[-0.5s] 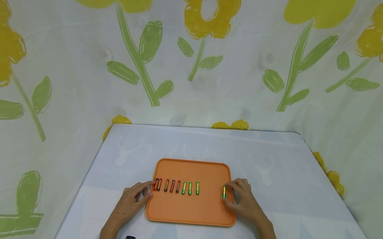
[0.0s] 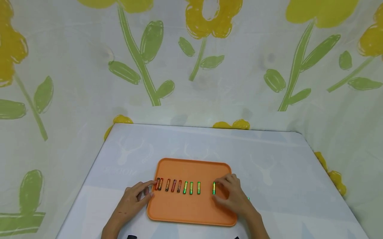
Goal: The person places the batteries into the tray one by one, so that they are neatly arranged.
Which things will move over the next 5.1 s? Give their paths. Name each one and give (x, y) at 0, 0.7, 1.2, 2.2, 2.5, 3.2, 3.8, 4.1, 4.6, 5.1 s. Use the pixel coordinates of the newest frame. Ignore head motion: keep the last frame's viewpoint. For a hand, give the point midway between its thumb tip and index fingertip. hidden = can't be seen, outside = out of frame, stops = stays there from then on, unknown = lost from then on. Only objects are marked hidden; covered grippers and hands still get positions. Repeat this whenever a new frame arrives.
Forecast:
green and yellow battery: (214, 189) (206, 188) stops
green and yellow battery: hidden (249, 203) (249, 203) (249, 203) (249, 203) (249, 203) (249, 203) (248, 203) (245, 200) (234, 195)
right hand: (212, 191) (203, 190) (203, 191) (220, 190) (228, 191) (240, 197) (246, 204) (247, 205) (243, 203) (232, 198)

